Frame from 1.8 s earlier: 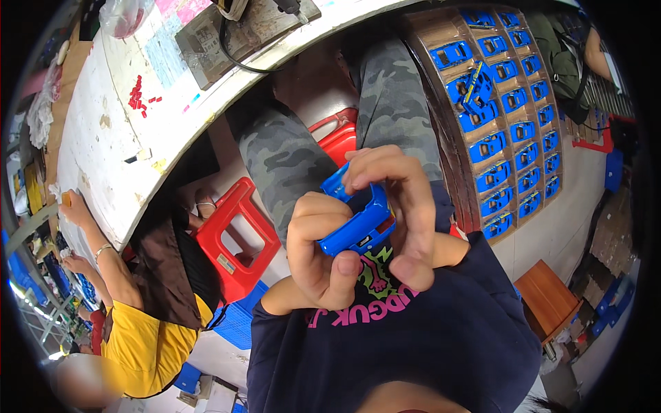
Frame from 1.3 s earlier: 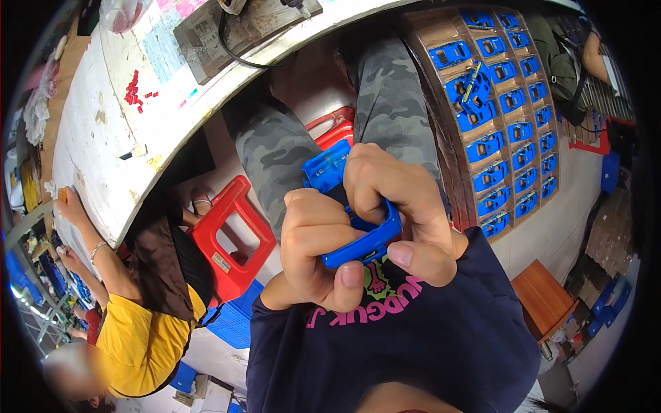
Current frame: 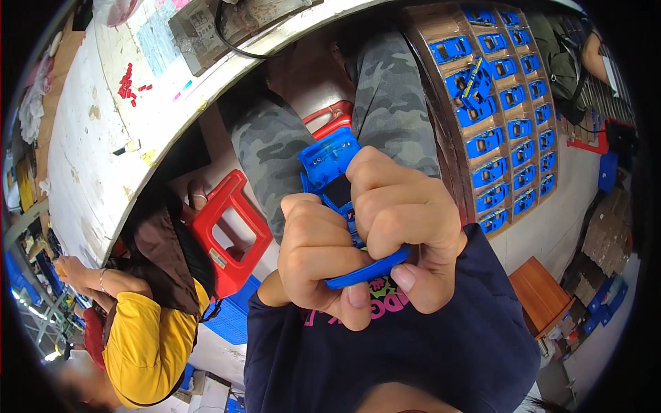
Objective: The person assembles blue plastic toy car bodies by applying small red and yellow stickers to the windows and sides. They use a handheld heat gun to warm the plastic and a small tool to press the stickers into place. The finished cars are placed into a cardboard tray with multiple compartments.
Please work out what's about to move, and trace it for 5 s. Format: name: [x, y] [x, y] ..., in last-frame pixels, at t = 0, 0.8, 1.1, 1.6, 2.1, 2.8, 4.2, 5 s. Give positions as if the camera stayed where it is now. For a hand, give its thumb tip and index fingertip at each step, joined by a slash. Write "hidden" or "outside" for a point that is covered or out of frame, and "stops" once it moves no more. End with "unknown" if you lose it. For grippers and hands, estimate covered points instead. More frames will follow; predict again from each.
blue toy car body: [349, 212] [347, 212] [346, 211] [333, 222] [413, 234] [430, 217] [429, 160] [381, 125]
left hand: [374, 276]/[360, 257] [372, 278]/[359, 258] [372, 276]/[358, 259] [323, 269]/[308, 229] [415, 289]/[362, 213] [394, 235]/[404, 214] [410, 196]/[402, 164] [354, 130]/[338, 109]
right hand: [392, 280]/[391, 252] [392, 278]/[387, 254] [390, 277]/[385, 252] [354, 282]/[368, 187] [433, 253]/[383, 188] [472, 224]/[383, 175] [460, 144]/[392, 113] [445, 129]/[373, 93]

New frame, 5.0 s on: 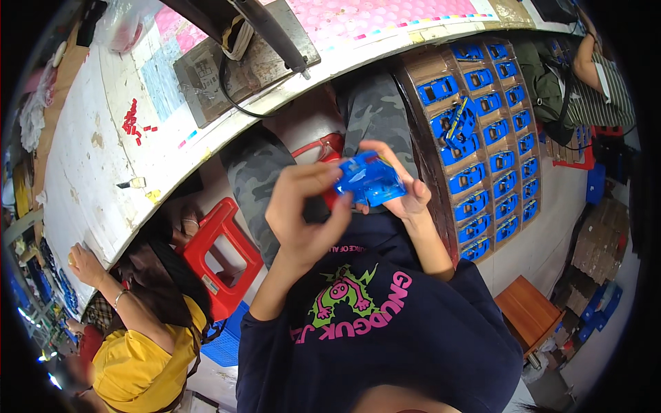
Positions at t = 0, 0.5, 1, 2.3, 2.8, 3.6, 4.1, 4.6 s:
blue toy car body: [369, 181] [360, 93] [370, 89] [382, 106] [381, 108] [381, 109] [366, 87] [164, 288]
left hand: [344, 187]/[332, 171] [290, 139]/[298, 114] [265, 123]/[290, 84] [260, 131]/[292, 79] [259, 129]/[297, 79] [263, 131]/[298, 78] [297, 132]/[314, 108] [234, 227]/[241, 190]
right hand: [425, 184]/[362, 144] [379, 152]/[396, 87] [344, 154]/[391, 65] [352, 163]/[412, 69] [353, 157]/[413, 66] [349, 171]/[418, 68] [363, 160]/[398, 94] [327, 264]/[320, 210]

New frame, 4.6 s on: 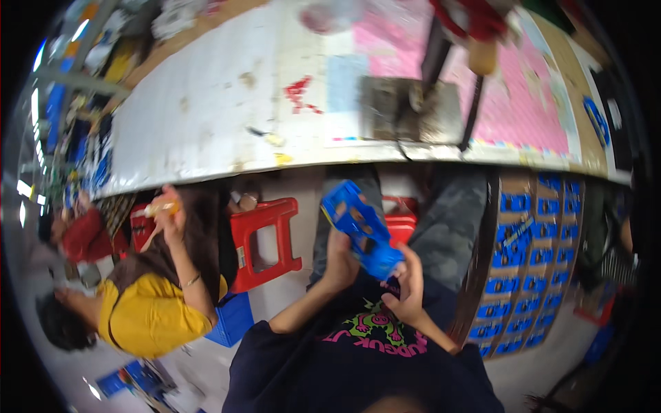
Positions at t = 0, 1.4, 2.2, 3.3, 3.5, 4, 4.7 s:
blue toy car body: [360, 229] [172, 124] stops
blue toy car body: [596, 121] [596, 121] [596, 121] [494, 319] [481, 322] stops
small red tail light piece: hidden hidden hidden [448, 285] [451, 299] [449, 321] [453, 332]
left hand: [339, 223]/[351, 199] [306, 65]/[305, 64] [286, 64]/[288, 60] [441, 283]/[444, 281] [445, 301]/[453, 294] [433, 318]/[450, 321] [432, 342]/[456, 326]
right hand: [380, 291]/[399, 249] [466, 200]/[476, 186] [586, 156]/[592, 155] [499, 352]/[479, 277] [484, 356]/[451, 291] [483, 353]/[454, 305] [479, 342]/[451, 310]

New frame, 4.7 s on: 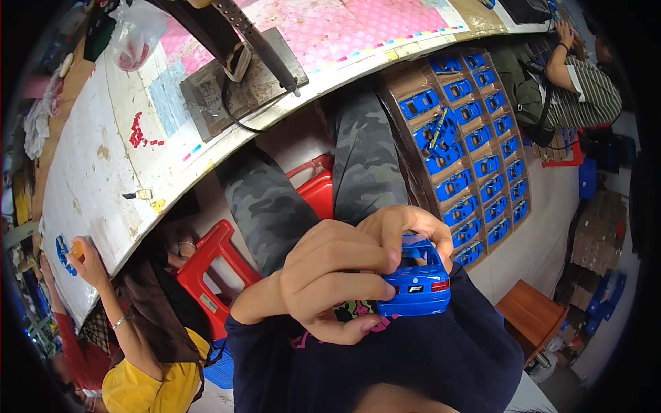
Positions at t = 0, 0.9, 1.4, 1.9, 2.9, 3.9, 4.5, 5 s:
blue toy car body: [413, 279] [343, 162] [341, 94] [351, 105] [356, 111] [355, 114] [356, 114] [354, 119]
left hand: [379, 310]/[388, 286] [300, 178]/[288, 174] [272, 134]/[284, 114] [252, 132]/[286, 98] [254, 133]/[287, 98] [253, 130]/[290, 97] [254, 128]/[292, 95] [260, 134]/[288, 102]
right hand: [449, 269]/[384, 262] [394, 195]/[361, 127] [344, 131]/[365, 78] [337, 143]/[367, 64] [346, 137]/[369, 68] [345, 143]/[365, 67] [343, 142]/[367, 69] [339, 148]/[363, 74]

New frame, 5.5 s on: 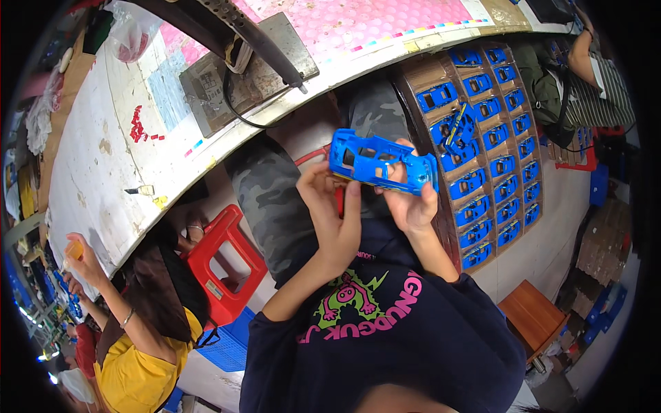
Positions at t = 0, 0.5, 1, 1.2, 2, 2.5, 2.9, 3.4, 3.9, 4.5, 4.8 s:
blue toy car body: [382, 163] [384, 188] [141, 233] [108, 204] [99, 201] stops
blue toy car body: outside outside outside outside outside [488, 180] [431, 246] [387, 270] [375, 275] [390, 289] [428, 288]
small red tail light piece: hidden hidden hidden hidden hidden [135, 119] [187, 177] [371, 249] [365, 266] [382, 288] [407, 298]
left hand: [357, 184]/[329, 163] [393, 207]/[355, 180] [117, 237]/[119, 208] [97, 193]/[91, 195] [136, 118]/[127, 114] [137, 108]/[129, 107] [193, 178]/[171, 170] [371, 262]/[375, 240] [365, 282]/[375, 236] [394, 312]/[388, 263] [403, 313]/[405, 277]
right hand: [427, 184]/[398, 139] [414, 175]/[373, 167] [468, 91]/[462, 63] [508, 18]/[504, 7] [536, 17]/[510, 6] [512, 169]/[482, 121] [417, 279]/[444, 207] [381, 285]/[403, 248] [390, 283]/[393, 256] [395, 292]/[389, 260] [442, 302]/[396, 265]

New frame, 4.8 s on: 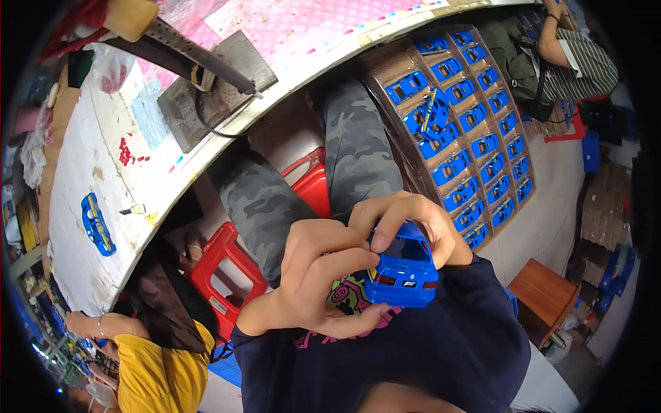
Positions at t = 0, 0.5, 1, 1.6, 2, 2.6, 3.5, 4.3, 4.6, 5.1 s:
blue toy car body: [403, 266] [418, 264] [413, 267] [333, 180] [318, 119] [311, 105] [317, 107] [321, 108] [321, 108] [329, 112]
small red tail light piece: [385, 280] [398, 284] [392, 288] hidden hidden hidden hidden hidden hidden hidden
left hand: [384, 296]/[374, 256] [391, 294]/[385, 263] [381, 283]/[395, 288] [300, 192]/[276, 186] [263, 162]/[274, 142] [225, 146]/[259, 105] [221, 148]/[261, 99] stops
right hand: [427, 283]/[368, 247] [450, 271]/[374, 250] [446, 272]/[370, 251] [406, 198]/[339, 148] [322, 152]/[331, 91] [304, 130]/[308, 58] [299, 138]/[313, 51] stops

